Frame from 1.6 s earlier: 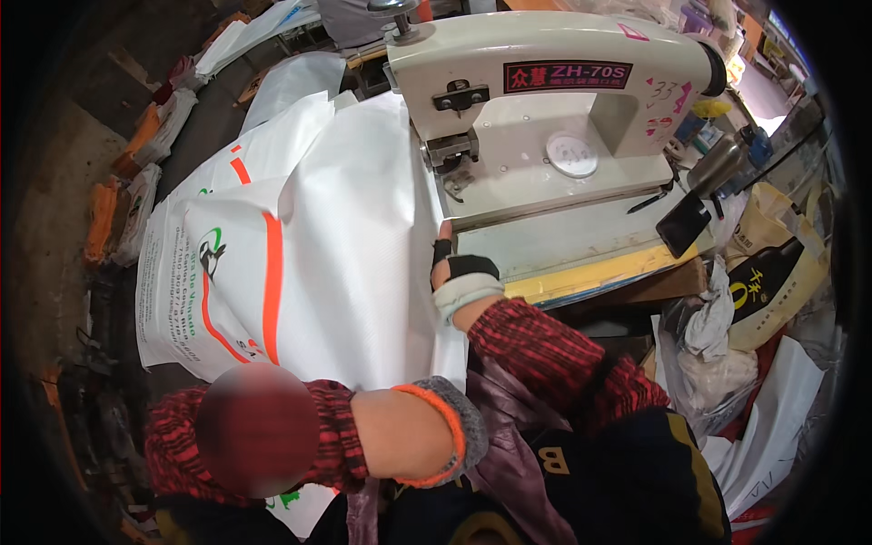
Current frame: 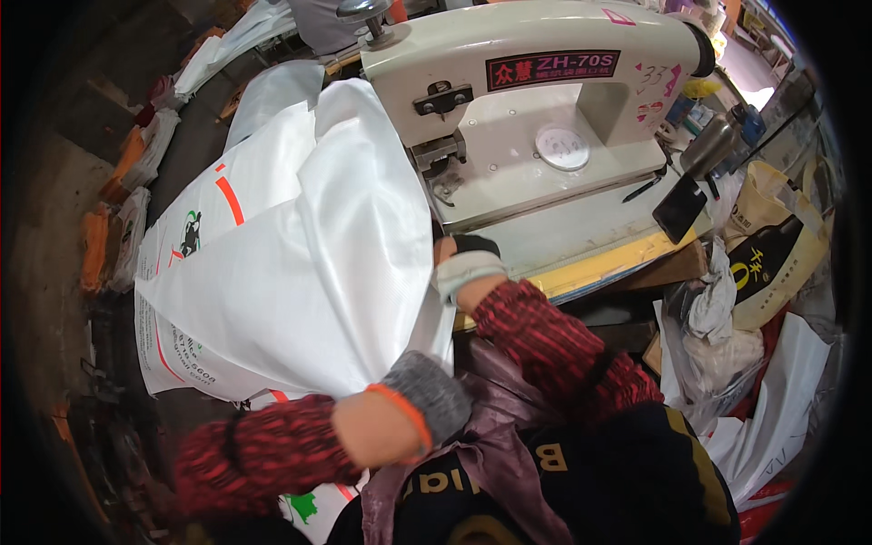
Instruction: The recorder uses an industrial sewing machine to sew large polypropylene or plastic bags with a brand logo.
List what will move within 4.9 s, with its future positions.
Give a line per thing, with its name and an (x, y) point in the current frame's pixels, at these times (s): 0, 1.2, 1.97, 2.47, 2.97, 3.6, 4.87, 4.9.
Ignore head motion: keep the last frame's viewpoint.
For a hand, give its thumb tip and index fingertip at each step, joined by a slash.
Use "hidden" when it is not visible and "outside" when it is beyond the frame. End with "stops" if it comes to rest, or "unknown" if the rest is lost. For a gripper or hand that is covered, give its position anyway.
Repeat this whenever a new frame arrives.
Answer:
white woven bag with green and orange logo: (311, 266) (232, 190) (138, 381) (167, 474) (265, 494) (308, 463) (342, 469) (342, 469)
white woven bag with green and orange logo: (218, 211) (218, 211) (218, 211) (218, 211) (218, 211) (218, 211) (218, 291) (214, 293)
left hand: (446, 398)/(445, 380) (260, 208)/(269, 192) (270, 391)/(282, 381) outside/(181, 543) outside (395, 526)/(375, 518) (259, 284)/(261, 291) (250, 277)/(250, 285)
right hand: (441, 266)/(445, 253) (444, 222)/(432, 199) outside (267, 26)/(280, 14) (333, 369)/(336, 360) (401, 353)/(404, 346) (346, 302)/(360, 273) (345, 321)/(353, 291)

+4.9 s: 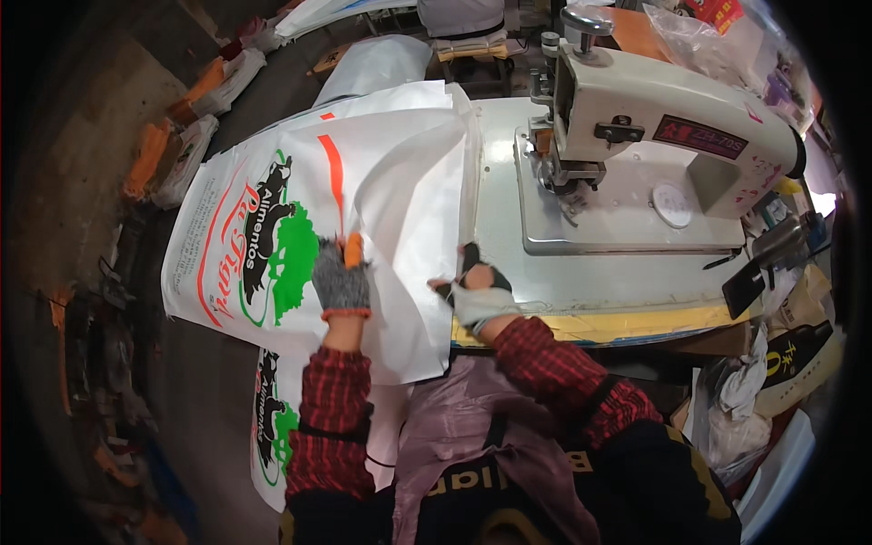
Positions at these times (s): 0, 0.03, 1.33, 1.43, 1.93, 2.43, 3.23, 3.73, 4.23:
white woven bag with green and orange logo: (320, 232) (316, 231) (351, 222) (380, 236) (383, 235) (392, 228) (389, 216) (386, 224) (392, 215)
left hand: (359, 240)/(357, 248) (351, 230)/(347, 238) (376, 43)/(371, 28) (421, 88)/(422, 76) (520, 191)/(505, 192) (385, 215)/(369, 214) (457, 378)/(456, 362) (506, 431)/(500, 424) (515, 335)/(536, 319)
right hand: (445, 287)/(464, 263) (437, 304)/(451, 278) (466, 298)/(466, 287) (497, 333)/(498, 328) (559, 398)/(562, 377) (545, 254)/(539, 239) (537, 280)/(547, 264) (532, 320)/(539, 312) (543, 287)/(551, 249)

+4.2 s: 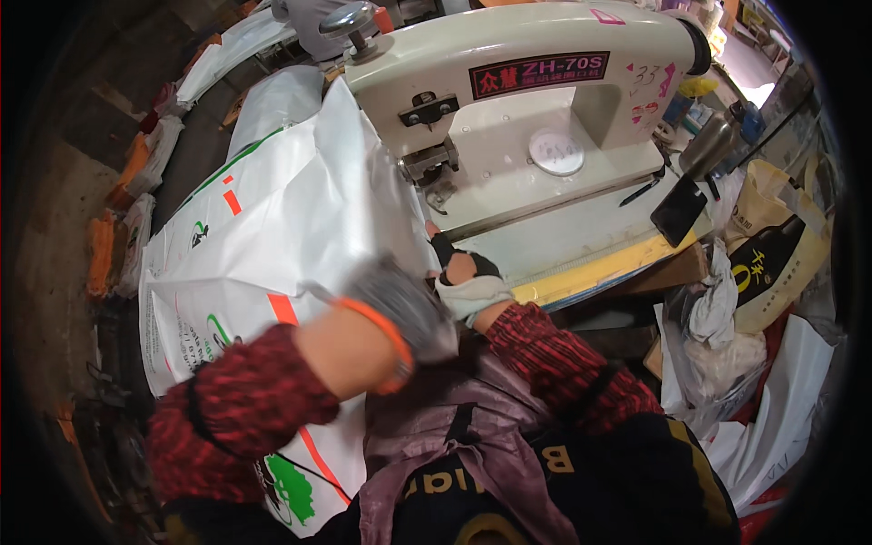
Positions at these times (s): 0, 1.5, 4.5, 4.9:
white woven bag with green and orange logo: (300, 252) (271, 215) (286, 496) (308, 470)
left hand: (391, 343)/(412, 321) (411, 259)/(415, 245) outside (364, 534)/(369, 543)
right hand: (435, 282)/(436, 241) (437, 254)/(444, 258) (370, 368)/(366, 363) (407, 345)/(404, 331)

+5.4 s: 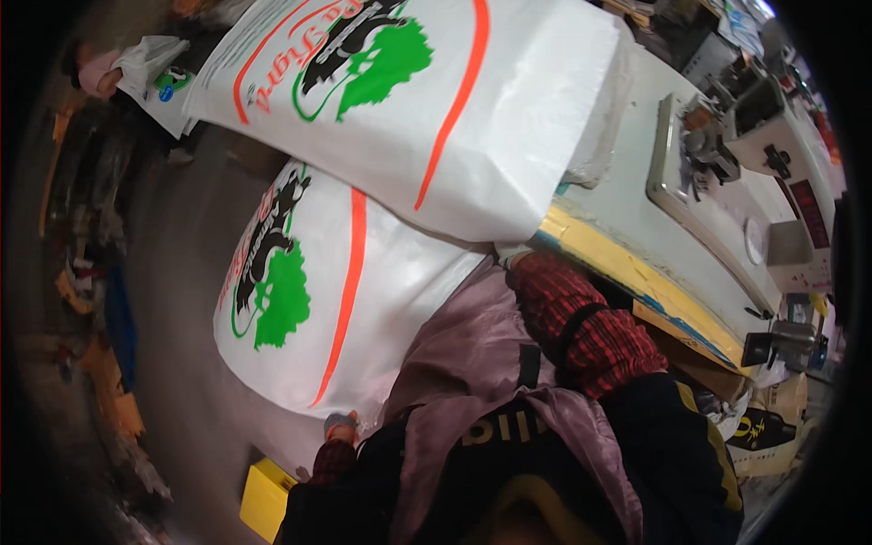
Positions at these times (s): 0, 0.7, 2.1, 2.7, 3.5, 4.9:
white woven bag with green and orange logo: (334, 293) (495, 346) stops
white woven bag with green and orange logo: (416, 89) (422, 71) (479, 91) (527, 107) (540, 125) (547, 126)
left hand: (356, 421)/(338, 422) (538, 112)/(523, 107) (429, 34)/(417, 20) (703, 45)/(686, 26) (611, 133)/(592, 115) (604, 407)/(594, 398)
right hand: (490, 251)/(491, 240) (546, 274)/(535, 263) (641, 138)/(643, 126) (607, 263)/(602, 254) (642, 247)/(657, 217) (644, 266)/(651, 251)

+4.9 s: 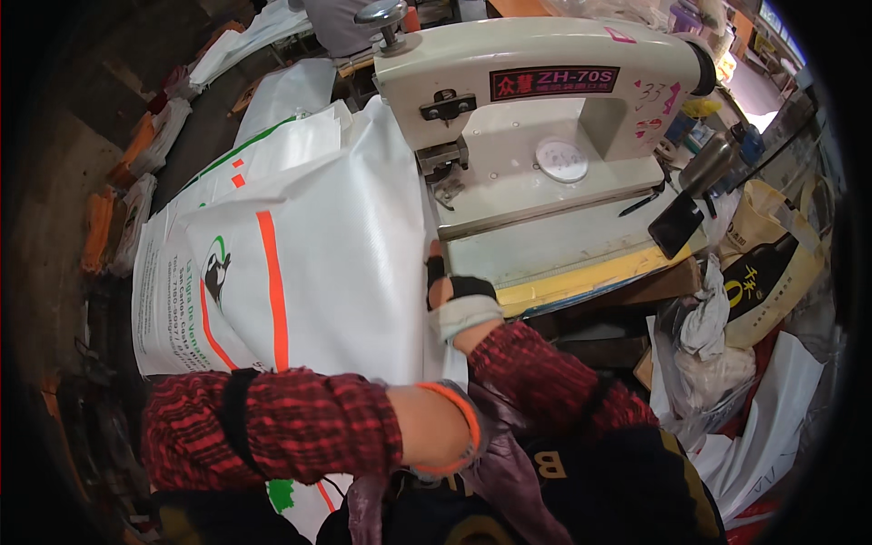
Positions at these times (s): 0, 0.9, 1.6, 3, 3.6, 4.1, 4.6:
white woven bag with green and orange logo: (313, 266) (327, 255) (312, 275) (343, 220) (330, 248) (306, 272) (320, 288)
left hand: (436, 449)/(436, 443) (417, 396)/(407, 369) (387, 409)/(364, 364) (348, 306)/(340, 297) (304, 296)/(296, 281) (270, 363)/(270, 350) (454, 442)/(452, 432)
right hand: (443, 303)/(448, 283) (442, 282)/(446, 257) (441, 310)/(456, 267) (448, 229)/(462, 254) (413, 245)/(432, 220) (445, 245)/(438, 257) (406, 274)/(403, 273)

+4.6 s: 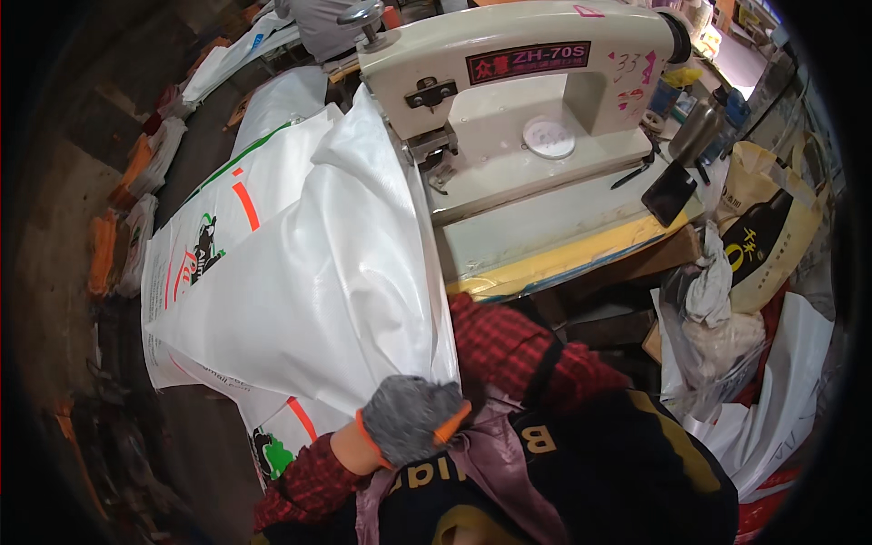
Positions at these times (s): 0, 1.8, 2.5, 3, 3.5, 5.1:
white woven bag with green and orange logo: (320, 279) (221, 246) (227, 256) (205, 277) (243, 460) (317, 440)
left hand: (461, 419)/(458, 409) (194, 251)/(187, 221) (209, 337)/(201, 340) (269, 397)/(267, 398) outside (289, 437)/(268, 436)
right hand: (404, 262)/(401, 263) (304, 216)/(312, 199) (311, 29)/(271, 10) outside (269, 235)/(255, 230) (386, 348)/(396, 343)

